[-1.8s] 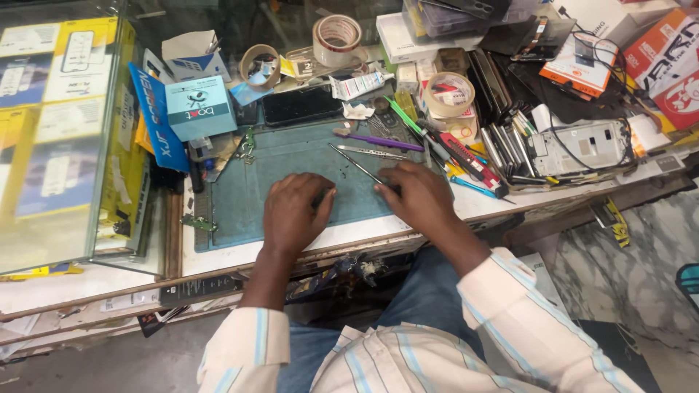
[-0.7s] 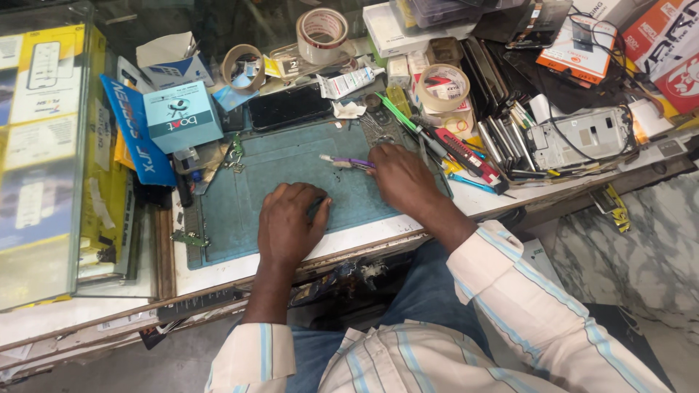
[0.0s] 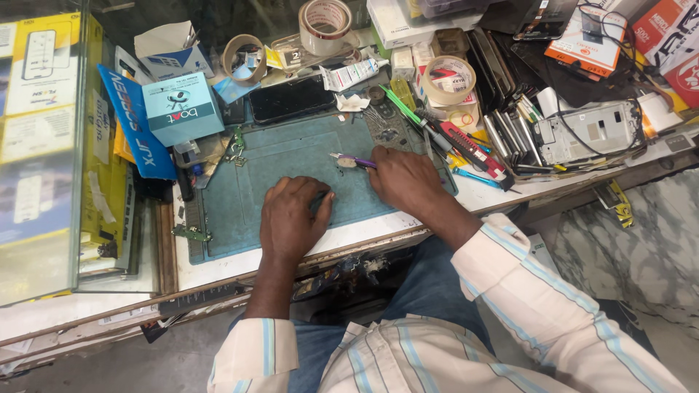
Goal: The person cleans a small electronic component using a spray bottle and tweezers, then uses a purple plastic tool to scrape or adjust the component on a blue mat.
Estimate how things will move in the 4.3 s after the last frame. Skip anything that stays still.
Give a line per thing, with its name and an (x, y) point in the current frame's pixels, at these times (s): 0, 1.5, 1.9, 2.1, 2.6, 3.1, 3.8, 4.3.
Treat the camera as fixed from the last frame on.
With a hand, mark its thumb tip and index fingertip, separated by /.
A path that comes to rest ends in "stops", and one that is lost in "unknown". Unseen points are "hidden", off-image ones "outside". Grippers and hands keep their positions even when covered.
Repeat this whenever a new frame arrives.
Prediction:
light blue boAt box: (182, 108) (182, 108) (182, 108) (182, 108) (182, 108) (182, 108) (202, 95) (374, 175)
purple-handled brush: (364, 163) (407, 96) (436, 104) stops
crumpled white paper: (352, 103) (352, 103) (345, 103) (342, 98) (347, 63) (358, 60) stops
left hand: (330, 196)/(326, 192) (327, 196)/(325, 192) (327, 196)/(324, 193) (324, 196)/(322, 194) (323, 196)/(321, 194) (323, 196)/(321, 192) (221, 106)/(158, 68) (356, 201)/(356, 79)
right hand: (371, 171)/(382, 164) (422, 104)/(417, 99) (356, 127)/(351, 120) (359, 105)/(349, 97) (360, 80)/(351, 57) (348, 201)/(342, 178) (357, 198)/(356, 180) (393, 234)/(379, 156)

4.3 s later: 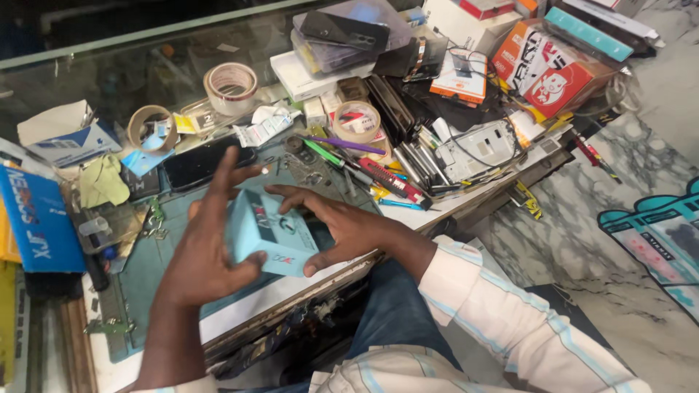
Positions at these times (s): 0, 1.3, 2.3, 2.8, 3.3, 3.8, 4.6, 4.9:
light blue boAt box: (270, 233) hidden hidden (477, 24) stops
pale green cloth: (102, 181) (102, 181) (102, 181) (73, 177) (83, 155) (73, 181) stops
blue XJR screen package: (38, 218) (38, 218) (38, 218) (38, 218) (38, 218) (38, 218) (38, 218) outside
left hand: (260, 261)/(228, 147) (269, 247)/(243, 211) (216, 228)/(192, 216) (102, 188)/(92, 193) (68, 166)/(59, 146) (116, 220)/(88, 209) (61, 263)/(38, 257) (34, 235)/(36, 245)

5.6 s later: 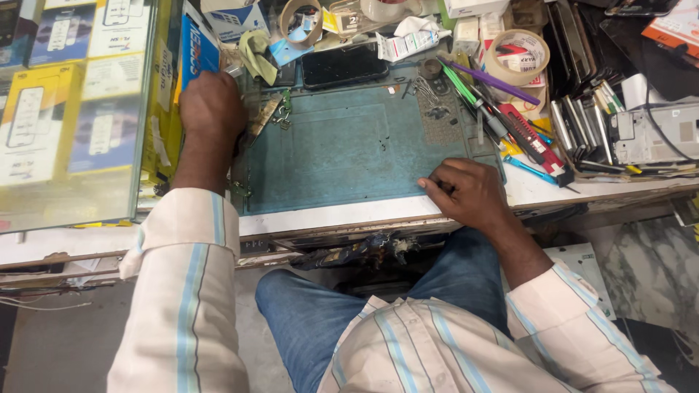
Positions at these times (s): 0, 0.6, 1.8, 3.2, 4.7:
small green circuit board: (240, 189) (240, 189) (241, 176) (352, 170) (345, 163)
blue XJR screen package: (199, 50) (205, 73) stops
left hand: (230, 98)/(219, 86) (214, 138)/(208, 136) (234, 176)/(233, 166) (354, 172)/(356, 162) (345, 165)/(335, 140)
right hand: (420, 183)/(438, 185) (421, 181)/(438, 184) (422, 181)/(438, 185) (423, 180)/(438, 183) (393, 172)/(398, 160)

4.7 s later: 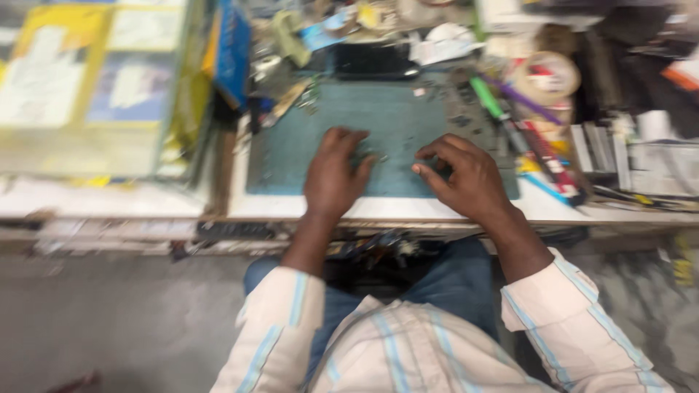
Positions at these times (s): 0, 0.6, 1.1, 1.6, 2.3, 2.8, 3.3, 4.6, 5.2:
clear spray bottle: hidden hidden hidden hidden hidden hidden (394, 236) (501, 297) (492, 258)
small green circuit board: (369, 156) (371, 150) (371, 150) (371, 150) (371, 150) (371, 150) (371, 150) (413, 212) (404, 211)
left hand: (372, 157)/(367, 130) (176, 257)/(174, 259) (226, 237)/(224, 235) (151, 240)/(129, 245) unknown
right hand: (418, 169)/(425, 159) (382, 172)/(385, 164) (380, 170)/(383, 163) (396, 177)/(400, 164) (411, 167)/(415, 160) (404, 175)/(409, 165) (386, 270)/(408, 195) (537, 299)/(568, 190) (482, 277)/(524, 185)

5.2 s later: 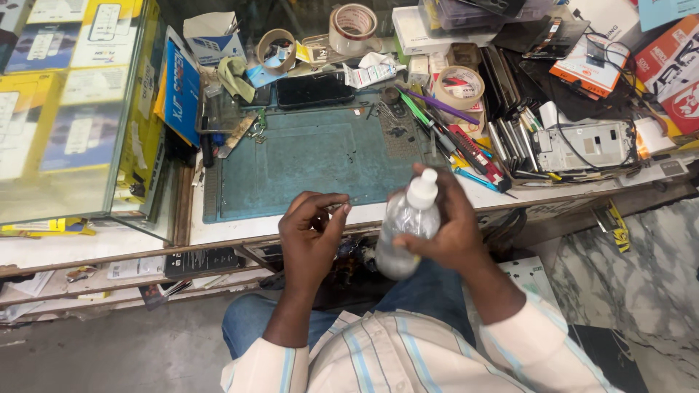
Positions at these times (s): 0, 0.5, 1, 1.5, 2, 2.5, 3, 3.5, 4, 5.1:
clear spray bottle: (406, 229) (424, 173) (426, 175) (432, 178) (436, 181) (437, 244) (399, 247) (389, 247) (390, 249) (287, 119)
small green circuit board: (336, 207) (340, 202) (340, 203) (343, 203) (337, 204) (347, 207) (358, 211) (359, 220) (359, 219) (314, 242)
left hand: (349, 209)/(345, 199) (339, 211)/(335, 197) (341, 209)/(337, 199) (342, 209)/(337, 198) (341, 206)/(336, 197) (347, 210)/(344, 200) (358, 214)/(360, 199) (364, 221)/(364, 206) (364, 220)/(363, 205) (317, 229)/(320, 238)
right hand: (400, 246)/(419, 168) (423, 172)/(451, 109) (400, 180)/(461, 112) (417, 177)/(466, 114) (405, 186)/(474, 125) (453, 229)/(456, 141) (378, 258)/(391, 189) (369, 257)/(374, 201) (369, 260)/(375, 201) (260, 146)/(284, 68)

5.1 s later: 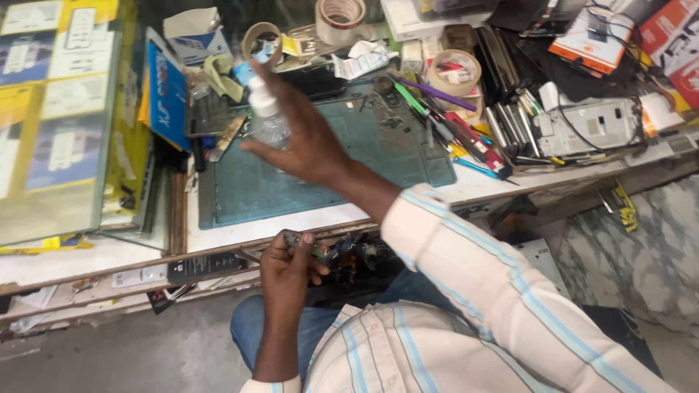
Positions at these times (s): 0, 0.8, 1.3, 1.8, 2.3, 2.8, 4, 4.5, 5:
clear spray bottle: (269, 122) (279, 135) stops
small green circuit board: (307, 246) (317, 237) (338, 240) (343, 244) (355, 215) (355, 184) (354, 189) stops
purple-handled brush: (436, 95) (426, 94) (419, 86) (426, 102) stops
flat metal tweezers: hidden hidden hidden (464, 90) (440, 142) (402, 172) (392, 183) (396, 182) (390, 187)
left hand: (308, 234)/(313, 243) (336, 236)/(323, 206) (339, 245)/(337, 231) (341, 254)/(344, 228) (354, 221)/(346, 212) (350, 192)/(350, 183) (347, 198)/(349, 187) stops
right hand: (241, 154)/(259, 71) (449, 113)/(454, 101) (428, 105)/(436, 95) (490, 92)/(492, 85) (440, 176)/(434, 147) (374, 178)/(378, 169) (373, 191)/(376, 182) (374, 190)/(378, 182) (367, 191)/(370, 184)

